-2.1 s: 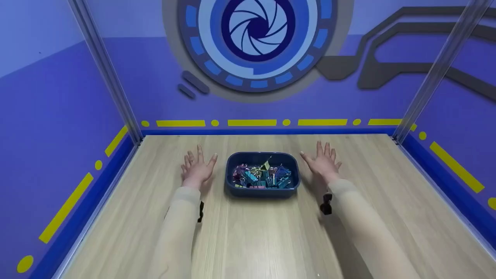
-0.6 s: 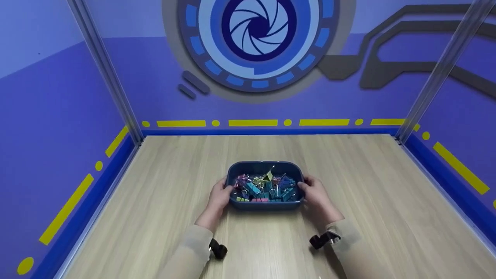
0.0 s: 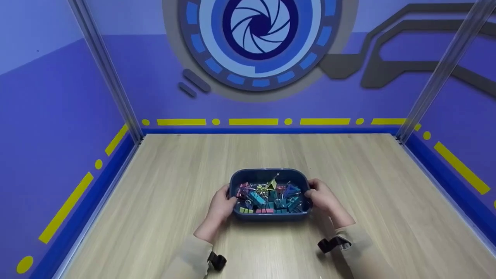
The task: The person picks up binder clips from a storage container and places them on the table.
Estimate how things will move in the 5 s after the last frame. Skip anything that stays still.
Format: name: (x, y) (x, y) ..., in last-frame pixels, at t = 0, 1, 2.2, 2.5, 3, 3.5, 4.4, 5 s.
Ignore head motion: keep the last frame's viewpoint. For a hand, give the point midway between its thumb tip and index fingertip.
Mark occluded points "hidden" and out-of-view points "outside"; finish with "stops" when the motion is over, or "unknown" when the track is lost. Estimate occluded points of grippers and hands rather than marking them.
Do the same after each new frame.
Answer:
blue binder clip: (291, 191) (291, 191) (290, 189) (290, 190) (289, 190) (289, 190) (301, 177) (331, 168)
right hand: (309, 192) (309, 192) (292, 193) (291, 194) (290, 194) (290, 192) (309, 176) (338, 169)

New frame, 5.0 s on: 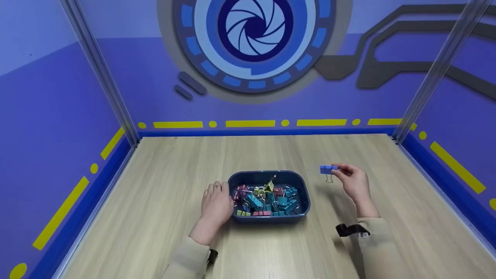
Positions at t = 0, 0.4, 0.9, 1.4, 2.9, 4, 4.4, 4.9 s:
blue binder clip: (327, 170) (334, 174) (332, 179) stops
right hand: (335, 170) (341, 176) (338, 182) (338, 186) (294, 181) (274, 196) (272, 201) (273, 196)

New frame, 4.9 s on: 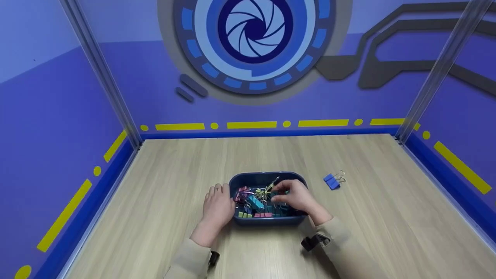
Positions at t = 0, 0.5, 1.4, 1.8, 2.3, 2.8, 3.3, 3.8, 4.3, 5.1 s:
teal binder clip: (274, 197) (276, 194) (281, 186) (297, 182) (335, 176) (364, 179) (357, 183) (352, 187) stops
right hand: (275, 198) (276, 195) (286, 183) (303, 177) (343, 174) (369, 177) (360, 184) (358, 190) (358, 194) (352, 177)

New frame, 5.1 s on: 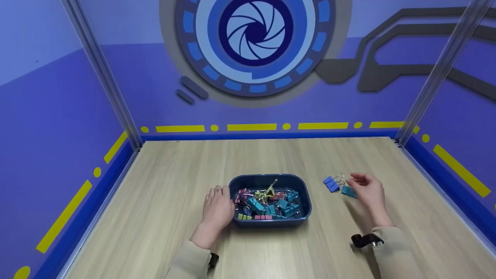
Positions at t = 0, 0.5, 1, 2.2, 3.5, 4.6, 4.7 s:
yellow binder clip: (270, 192) (270, 192) (270, 192) (272, 192) (277, 187) (291, 178) (297, 177)
right hand: (351, 180) (309, 179) (285, 183) (277, 195) (275, 188) (297, 178) (304, 177)

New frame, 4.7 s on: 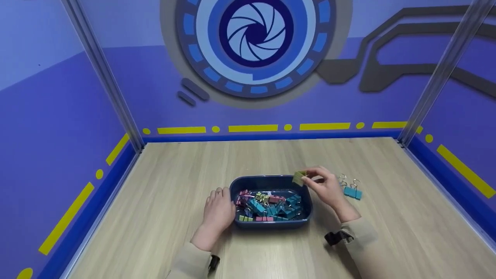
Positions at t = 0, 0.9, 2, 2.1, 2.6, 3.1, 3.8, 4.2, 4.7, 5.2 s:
yellow binder clip: (298, 178) (341, 201) (348, 207) stops
right hand: (305, 178) (345, 198) (356, 204) (357, 204) (358, 200) (334, 181) (285, 187) (271, 194) (262, 201) (263, 201)

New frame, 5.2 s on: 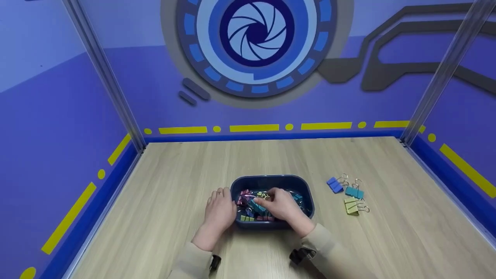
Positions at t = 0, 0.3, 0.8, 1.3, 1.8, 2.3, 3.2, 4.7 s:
teal binder clip: (259, 206) (259, 205) (259, 203) (262, 196) (282, 187) (320, 179) (374, 185) (367, 194)
right hand: (264, 200) (264, 200) (265, 195) (271, 188) (293, 179) (331, 173) (382, 182) (380, 193)

